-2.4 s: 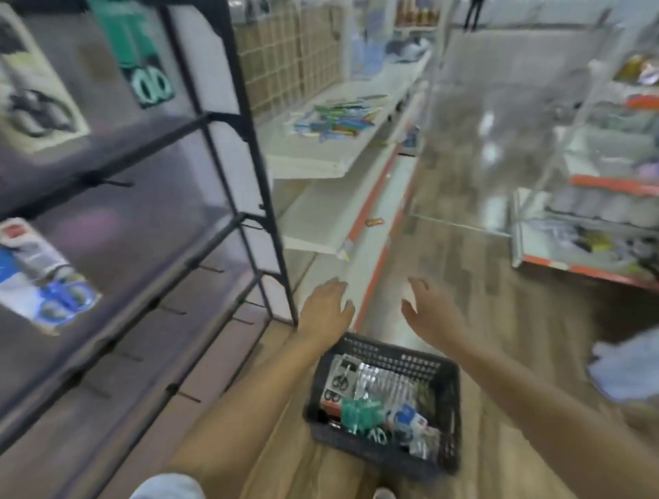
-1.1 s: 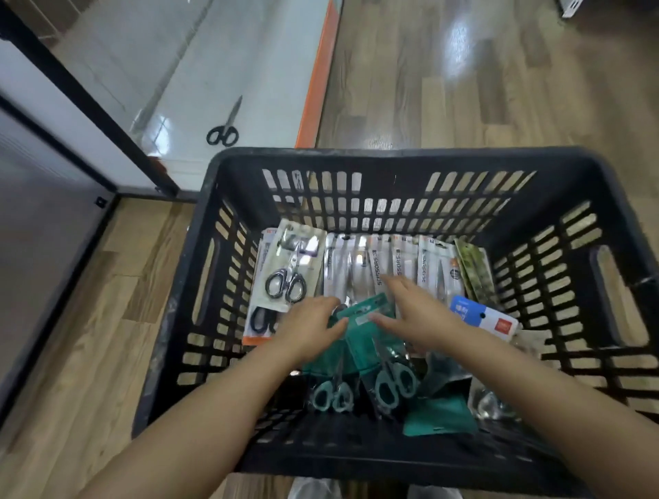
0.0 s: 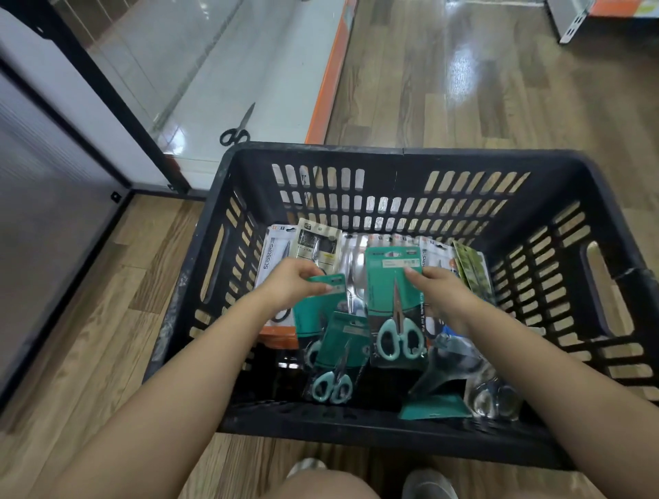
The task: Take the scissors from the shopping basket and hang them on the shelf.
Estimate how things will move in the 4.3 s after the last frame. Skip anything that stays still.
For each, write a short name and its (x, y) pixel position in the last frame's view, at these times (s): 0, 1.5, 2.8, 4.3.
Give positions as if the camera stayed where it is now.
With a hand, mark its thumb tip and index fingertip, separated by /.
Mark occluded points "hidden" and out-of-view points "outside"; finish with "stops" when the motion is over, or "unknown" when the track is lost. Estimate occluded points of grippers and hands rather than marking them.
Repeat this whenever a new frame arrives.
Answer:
green pack of mint-handled scissors: (395, 307) (399, 297) outside hidden
green pack of mint-handled scissors: (317, 312) (346, 290) outside hidden
left hand: (333, 288)/(328, 288) (350, 293)/(326, 286) outside unknown
right hand: (404, 267)/(396, 279) (405, 261)/(397, 271) outside unknown

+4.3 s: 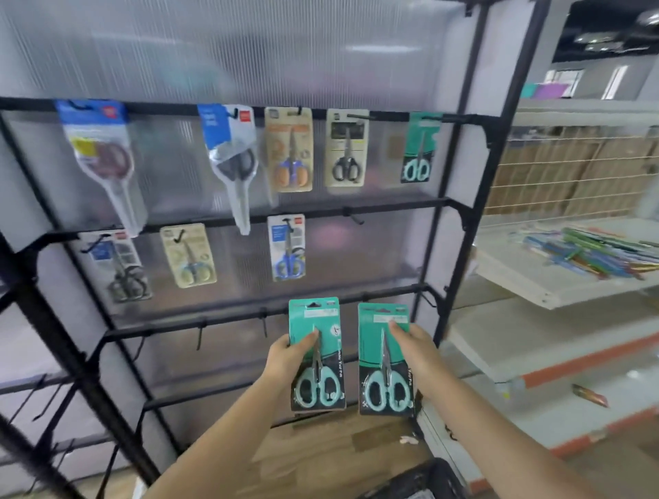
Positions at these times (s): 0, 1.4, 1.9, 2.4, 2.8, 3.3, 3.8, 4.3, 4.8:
green pack of mint-handled scissors: (385, 358) (366, 256) (362, 253) (382, 240) (436, 209) (473, 160) (474, 159) (475, 160) (469, 161)
green pack of mint-handled scissors: (316, 354) (324, 262) (325, 263) (337, 236) (381, 212) (409, 182) (409, 177) (408, 180) (407, 184)
left hand: (319, 332)/(314, 339) (325, 248)/(323, 251) (325, 249)/(322, 252) (339, 220)/(335, 224) (384, 196)/(379, 201) (413, 167)/(408, 171) (413, 161)/(407, 166) (411, 165)/(406, 169) (410, 169)/(403, 174)
right hand: (390, 321)/(385, 330) (372, 234)/(369, 236) (368, 230)/(365, 232) (388, 214)/(382, 217) (446, 182)/(439, 185) (487, 132)/(480, 134) (486, 129)/(477, 132) (482, 131)/(472, 134) (477, 124)/(470, 134)

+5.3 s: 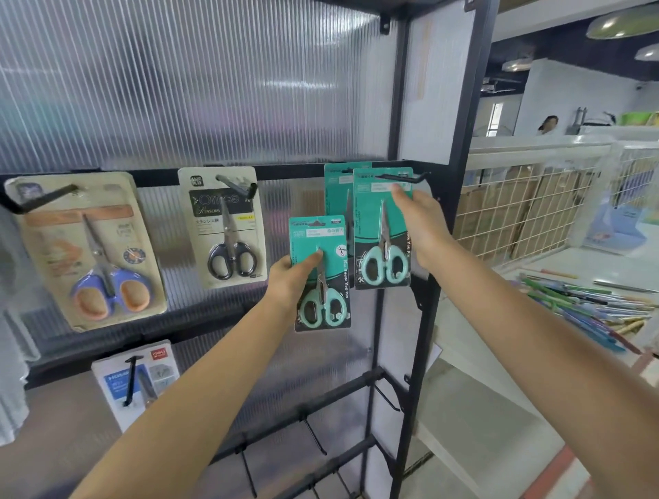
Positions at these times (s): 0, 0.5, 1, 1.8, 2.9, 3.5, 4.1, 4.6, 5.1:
green pack of mint-handled scissors: (383, 228) (354, 213) (342, 209) (342, 209) (342, 209) (342, 209) hidden hidden hidden
green pack of mint-handled scissors: (320, 273) (311, 275) (380, 291) (418, 242) (366, 218) (360, 218) (353, 218) (353, 218) hidden
left hand: (321, 252)/(315, 257) (312, 254)/(307, 258) (384, 275)/(379, 271) (400, 277)/(372, 291) (349, 240)/(349, 258) (338, 244)/(325, 252) (506, 407)/(489, 378) outside outside
right hand: (395, 184)/(384, 198) (368, 181)/(362, 190) (406, 230)/(405, 235) (442, 156)/(439, 168) (380, 162)/(383, 172) (402, 204)/(403, 194) (560, 428)/(562, 380) outside outside

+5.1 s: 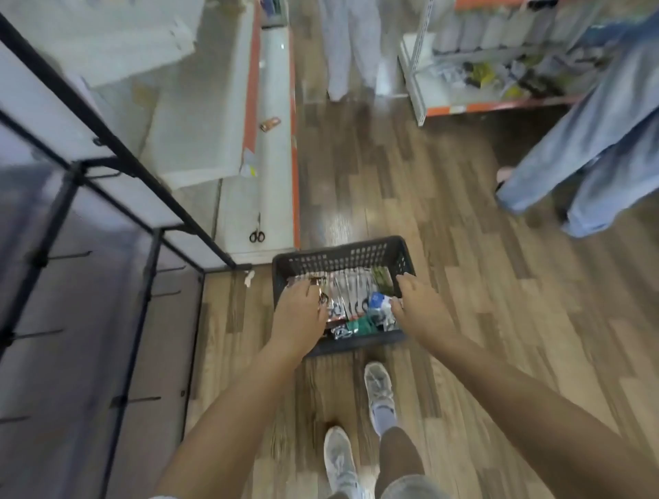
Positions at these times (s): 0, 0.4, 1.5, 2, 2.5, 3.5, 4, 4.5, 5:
white and orange pack of black scissors: hidden hidden (365, 297) (365, 297) (364, 299) (362, 291) (351, 278) (294, 192) (166, 169)
white and orange pack of black scissors: hidden hidden hidden (353, 301) (348, 303) (343, 298) (326, 295) (260, 229) (87, 293)
left hand: (323, 314)/(317, 306) (330, 313)/(325, 305) (359, 292)/(351, 283) (352, 289)/(347, 281) (345, 292)/(339, 285) (342, 285)/(340, 283) (322, 282)/(323, 280) (247, 209)/(248, 211) (16, 280)/(26, 285)
right hand: (395, 292)/(399, 268) (395, 305)/(397, 287) (363, 287)/(365, 280) (359, 289)/(362, 281) (356, 294)/(365, 278) (362, 274)/(363, 276) (353, 268)/(352, 267) (291, 171)/(294, 176) (138, 127)/(124, 129)

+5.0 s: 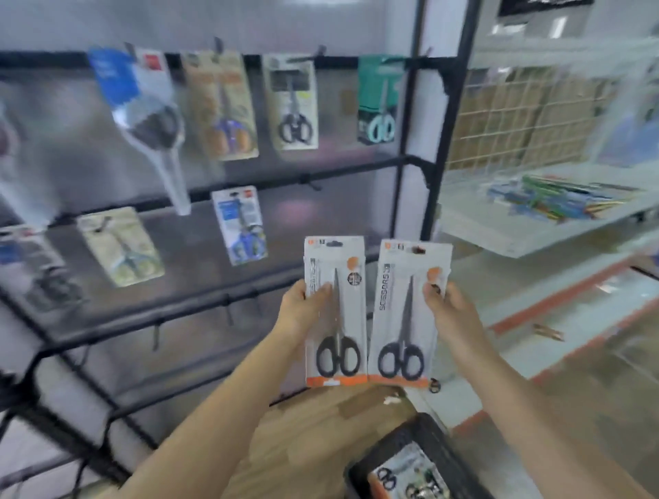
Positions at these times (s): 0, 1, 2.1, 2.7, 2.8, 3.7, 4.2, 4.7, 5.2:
white and orange pack of black scissors: (408, 314) (306, 260) (332, 195) (319, 159) (319, 159) (319, 159) (319, 159) (319, 159) hidden
white and orange pack of black scissors: (336, 311) (255, 299) (276, 269) (276, 261) (284, 262) (320, 243) (315, 236) (307, 226) (310, 220)
left hand: (330, 286)/(329, 288) (242, 272)/(245, 273) (269, 242)/(269, 241) (269, 234)/(271, 231) (277, 235)/(279, 233) (314, 244)/(312, 244) (308, 239)/(302, 241) (295, 230)/(296, 235) (299, 230)/(296, 225)
right hand: (425, 282)/(420, 277) (334, 225)/(336, 239) (329, 196)/(328, 209) (327, 199)/(335, 193) (335, 187)/(340, 178) (327, 187)/(323, 190) (322, 184)/(322, 183) (318, 185)/(315, 178) (339, 223)/(341, 208)

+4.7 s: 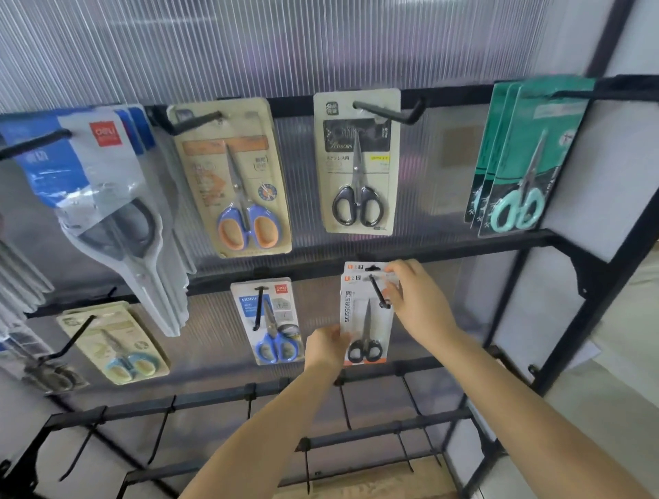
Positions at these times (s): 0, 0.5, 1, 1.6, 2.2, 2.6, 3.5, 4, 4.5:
left hand: (347, 333)/(347, 338) (345, 362)/(344, 345) outside unknown
right hand: (388, 282)/(385, 268) (414, 367)/(420, 333) outside unknown

